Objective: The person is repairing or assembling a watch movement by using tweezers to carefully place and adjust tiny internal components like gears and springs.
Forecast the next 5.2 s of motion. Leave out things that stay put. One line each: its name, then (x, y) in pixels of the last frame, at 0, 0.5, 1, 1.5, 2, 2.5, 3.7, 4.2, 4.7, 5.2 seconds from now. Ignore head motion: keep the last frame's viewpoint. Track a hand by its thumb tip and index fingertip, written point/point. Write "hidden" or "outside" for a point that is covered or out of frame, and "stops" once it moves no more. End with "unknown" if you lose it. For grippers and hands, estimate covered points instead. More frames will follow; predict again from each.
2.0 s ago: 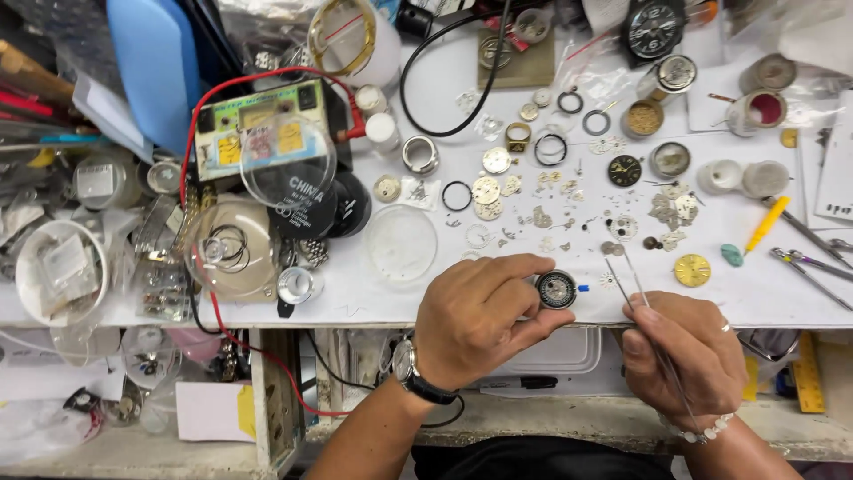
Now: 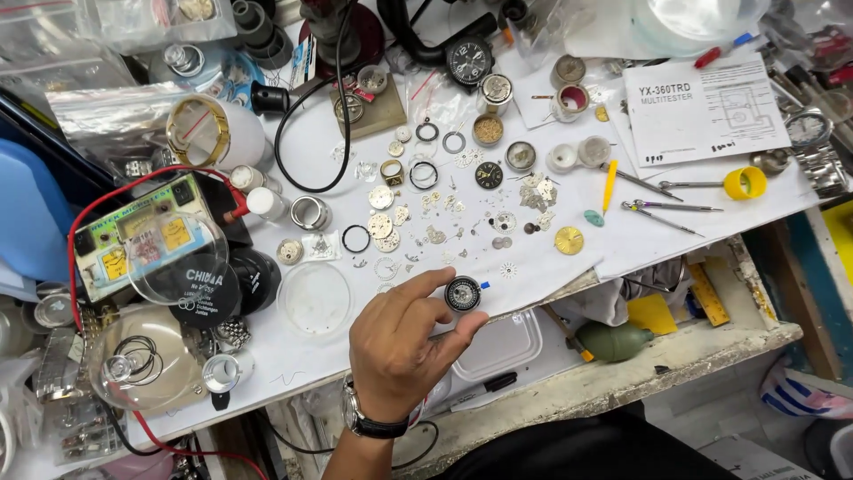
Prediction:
metal tweezers: hidden hidden hidden (602, 254) (610, 256) (610, 246) (610, 247) (639, 237) (587, 288) (597, 284)
left hand: (483, 311)/(441, 323) (487, 307)/(444, 316) (486, 301)/(445, 312) (486, 300)/(447, 316) (482, 306)/(441, 326) (482, 305)/(440, 325) (480, 303)/(437, 323) (472, 298)/(441, 323) stops

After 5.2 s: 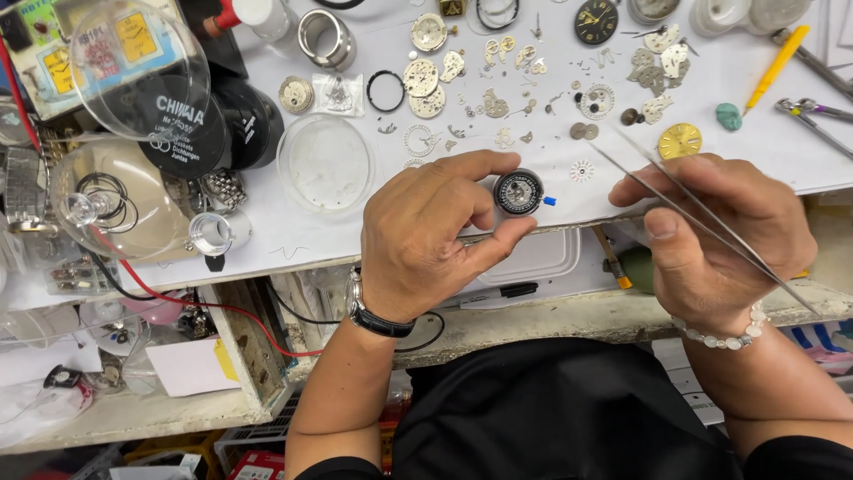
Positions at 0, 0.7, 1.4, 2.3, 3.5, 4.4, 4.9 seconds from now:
metal tweezers: (700, 220) (686, 283) (677, 254) (683, 199) (673, 191) (630, 105) (636, 151)
small white day disc: (581, 171) (581, 171) (588, 137) (561, 62) (561, 62) (561, 62) hidden
left hand: (532, 207)/(481, 227) (545, 214)/(473, 224) (546, 212)/(478, 222) (535, 276)/(450, 271) (541, 254)/(478, 243) stops
right hand: (658, 210)/(686, 164) (655, 250)/(657, 249) (652, 228)/(642, 212) (641, 160)/(659, 145) (647, 157)/(655, 143) (616, 89)/(617, 57) (619, 131)/(627, 103)

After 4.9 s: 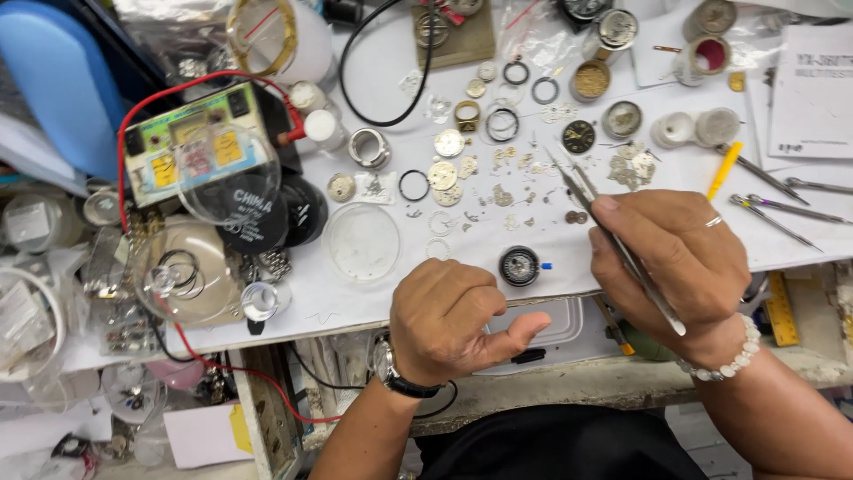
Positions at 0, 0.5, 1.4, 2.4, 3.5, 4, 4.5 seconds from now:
metal tweezers: (616, 240) (636, 253) (633, 276) (621, 271) hidden hidden (659, 265)
left hand: (548, 318)/(491, 314) (550, 315)/(496, 315) (548, 315)/(496, 314) (551, 317)/(498, 319) (535, 349)/(486, 323) (519, 350)/(483, 319) (533, 327)/(490, 311)
right hand: (601, 224)/(604, 205) (622, 238)/(630, 221) (611, 255)/(618, 239) (608, 258)/(612, 239) (663, 284)/(641, 240) unknown

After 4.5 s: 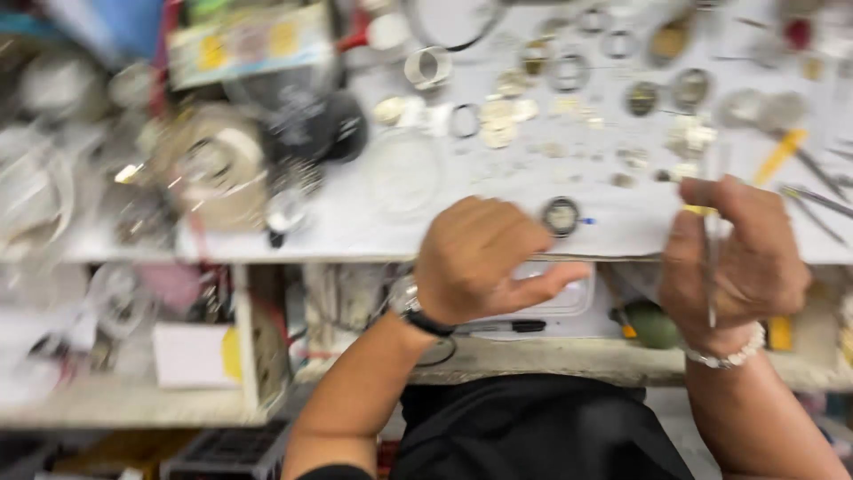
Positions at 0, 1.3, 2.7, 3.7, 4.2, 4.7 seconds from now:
metal tweezers: (710, 247) (687, 164) (681, 169) (697, 200) (723, 149) (668, 112)
left hand: (589, 269)/(545, 249) (606, 267)/(562, 245) stops
right hand: (693, 210)/(719, 186) (690, 152)/(681, 135) (679, 157)/(668, 139) (695, 179)/(684, 165) (707, 126)/(708, 114) (661, 91)/(656, 79)

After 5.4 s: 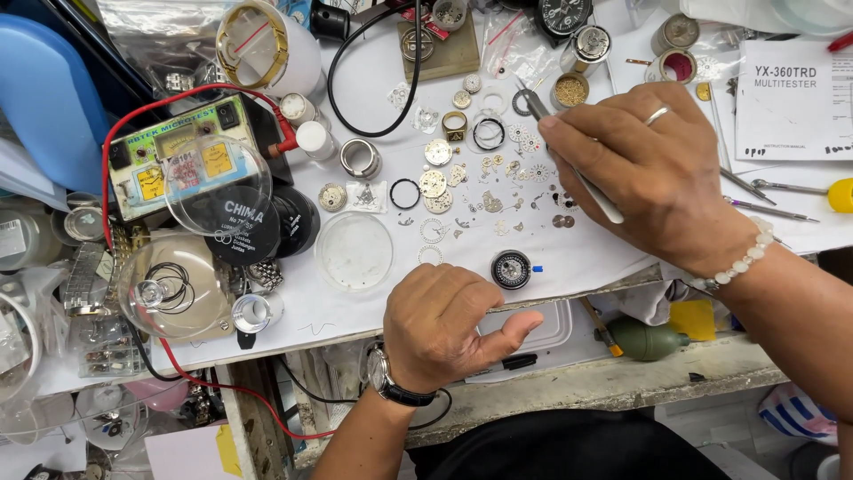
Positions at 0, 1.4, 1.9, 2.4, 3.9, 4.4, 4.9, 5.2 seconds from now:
metal tweezers: (569, 152) (676, 118) (595, 230) (597, 230) (663, 326) (597, 207) (588, 205) (586, 207)
white day disc with red marking: (529, 140) (529, 140) (529, 140) (529, 140) (599, 224) (534, 127) stops
right hand: (555, 135)/(547, 126) (625, 108)/(629, 96) (590, 223)/(578, 210) (596, 229)/(580, 213) (651, 327)/(645, 311) (587, 188)/(577, 184) (580, 190)/(569, 184) (584, 189)/(569, 187)

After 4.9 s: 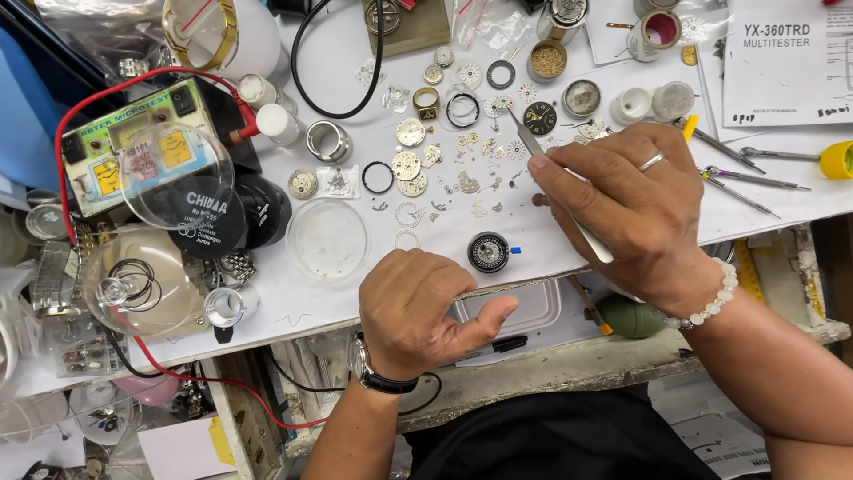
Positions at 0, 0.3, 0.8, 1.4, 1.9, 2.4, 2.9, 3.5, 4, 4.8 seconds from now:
metal tweezers: (558, 185) (557, 187) (567, 194) (623, 345) (624, 445) (493, 392) (497, 327) (503, 320) (506, 326) (514, 328)
white day disc with red marking: (501, 104) (501, 104) (507, 103) (559, 250) (558, 249) (558, 249) (558, 249) (555, 248) (551, 247) hidden
left hand: (514, 296)/(468, 286) (515, 298)/(468, 285) (515, 299)/(467, 287) (506, 298)/(472, 289) (584, 380)/(584, 361) (523, 336)/(527, 331) (538, 296)/(531, 289) (539, 289)/(533, 283) (540, 288)/(539, 281) (529, 290)/(542, 283)
right hand: (551, 169)/(538, 164) (556, 168)/(538, 167) (560, 179)/(546, 179) (621, 332)/(605, 328) (595, 412)/(584, 395) (704, 242)/(701, 245) (662, 172)/(670, 167) (657, 194)/(664, 195) (560, 239)/(564, 233) (556, 241)/(552, 234)

